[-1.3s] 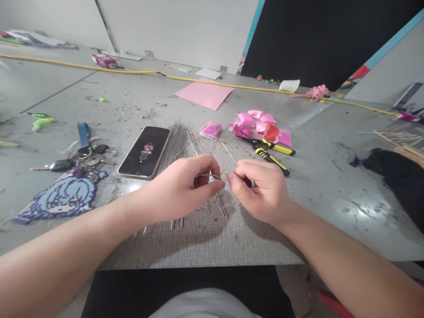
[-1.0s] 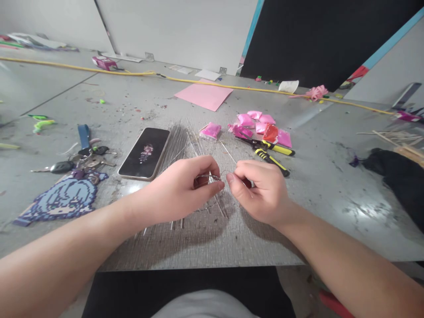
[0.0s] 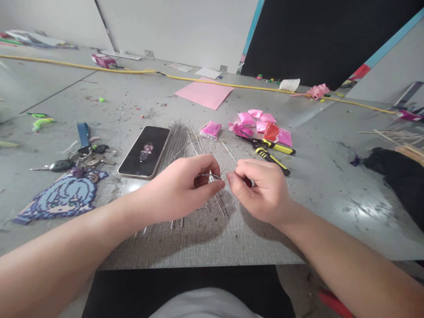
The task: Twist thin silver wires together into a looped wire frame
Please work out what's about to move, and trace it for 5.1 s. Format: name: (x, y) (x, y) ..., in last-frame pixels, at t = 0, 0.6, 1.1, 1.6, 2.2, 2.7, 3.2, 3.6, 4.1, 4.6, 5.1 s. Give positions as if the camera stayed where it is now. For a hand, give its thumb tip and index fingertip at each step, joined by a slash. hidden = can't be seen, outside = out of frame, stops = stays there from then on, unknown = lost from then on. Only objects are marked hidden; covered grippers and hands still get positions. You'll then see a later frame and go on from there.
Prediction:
left hand: (221, 184)/(215, 183) (221, 183)/(215, 184) (221, 184)/(214, 184) (221, 183)/(214, 183) (222, 190)/(219, 188) (222, 189)/(220, 185) (220, 177)/(219, 176) (220, 180)/(219, 179) (222, 174)/(218, 177) (220, 174)/(215, 178) (217, 174)/(215, 179)
right hand: (229, 175)/(248, 191) (229, 176)/(249, 192) (229, 176)/(248, 191) (227, 174)/(235, 183) (228, 180)/(228, 188) (227, 179)/(228, 187) (232, 169)/(228, 180) (223, 182)/(223, 171) (222, 180)/(224, 172) (221, 178)/(223, 185) (221, 182)/(226, 183)

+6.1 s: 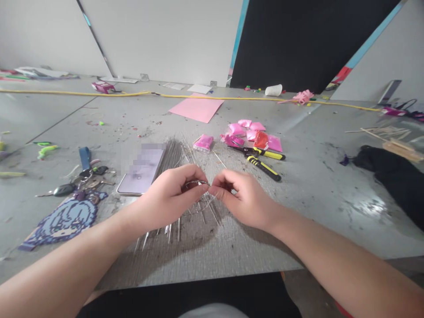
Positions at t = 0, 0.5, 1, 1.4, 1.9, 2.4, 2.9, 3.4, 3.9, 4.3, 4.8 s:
left hand: (207, 186)/(204, 190) (206, 185)/(205, 188) (206, 187)/(204, 190) (205, 185)/(202, 190) (206, 187)/(204, 190) (204, 188)/(203, 191) (204, 188)/(203, 191) (204, 189)/(203, 192) (204, 189)/(203, 191) (203, 190)/(203, 191) (201, 195)/(203, 196)
right hand: (208, 192)/(216, 193) (207, 188)/(210, 193) (207, 191)/(213, 203) (207, 187)/(219, 203) (208, 189)/(219, 204) (207, 190)/(220, 203) (207, 191)/(220, 204) (207, 192)/(220, 204) (207, 191)/(219, 204) (207, 193)/(220, 204) (208, 199)/(215, 207)

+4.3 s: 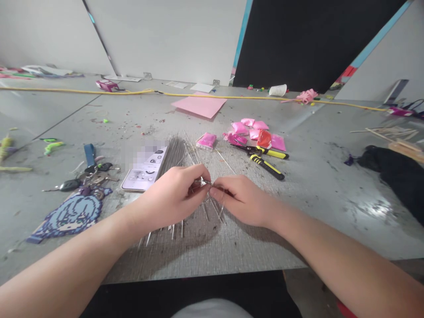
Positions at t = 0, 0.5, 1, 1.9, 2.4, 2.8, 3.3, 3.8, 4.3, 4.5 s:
left hand: (206, 187)/(206, 188) (204, 193)/(206, 194) (207, 189)/(207, 192) (205, 194)/(206, 198) (205, 196)/(207, 199) (208, 197)/(203, 200) (208, 196)/(207, 199) (211, 188)/(206, 192) (212, 180)/(208, 190) (214, 180)/(209, 191)
right hand: (210, 190)/(223, 202) (212, 197)/(219, 205) (212, 194)/(222, 203) (212, 199)/(217, 203) (212, 201)/(219, 205) (213, 202)/(219, 205) (214, 201)/(221, 206) (211, 196)/(217, 202) (211, 187)/(218, 196) (211, 188)/(217, 196)

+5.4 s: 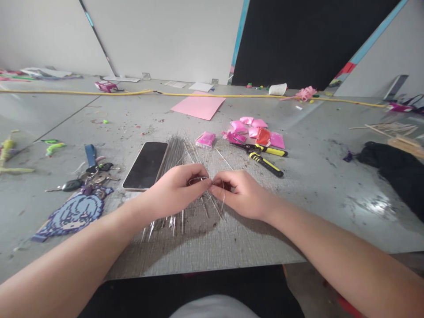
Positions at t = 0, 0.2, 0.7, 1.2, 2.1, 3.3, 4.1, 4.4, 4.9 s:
twisted silver wire frame: (207, 180) (207, 181) (208, 180) (208, 181) (207, 182) (208, 185) (208, 187) (207, 192) (208, 186)
left hand: (209, 181)/(205, 189) (211, 182)/(206, 190) (211, 181)/(206, 190) (212, 183)/(205, 190) (212, 183)/(205, 191) (210, 188)/(205, 195) (211, 191)/(204, 197) (210, 198)/(201, 202) (212, 189)/(205, 195)
right hand: (209, 190)/(215, 196) (211, 192)/(216, 197) (210, 190)/(215, 196) (211, 191)/(217, 197) (212, 191)/(218, 196) (213, 195)/(218, 199) (214, 198)/(220, 202) (211, 207)/(217, 206) (213, 198)/(219, 204)

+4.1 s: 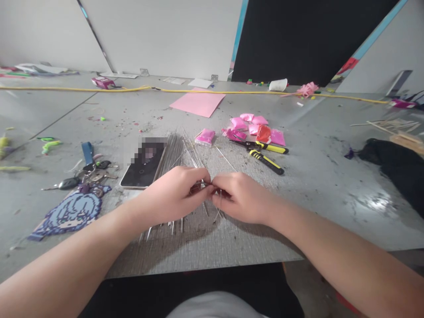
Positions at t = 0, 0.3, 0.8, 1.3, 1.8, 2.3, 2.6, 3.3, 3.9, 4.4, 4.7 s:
twisted silver wire frame: (207, 185) (207, 190) (207, 183) (207, 180) (209, 184) (208, 184) (209, 184) (205, 192) stops
left hand: (210, 189)/(203, 195) (209, 196)/(200, 201) (211, 187)/(204, 193) (212, 181)/(204, 189) (209, 176)/(202, 184) (208, 172)/(201, 181) (209, 173)/(203, 184) (213, 177)/(207, 189) (214, 177)/(207, 189) (213, 178)/(208, 189) (211, 183)/(204, 193)
right hand: (213, 196)/(219, 199) (211, 205)/(217, 204) (213, 195)/(218, 202) (211, 190)/(218, 197) (213, 188)/(217, 192) (216, 184)/(220, 189) (219, 173)/(223, 181) (214, 178)/(218, 181) (214, 178)/(218, 182) (216, 180)/(219, 183) (214, 183)/(220, 187)

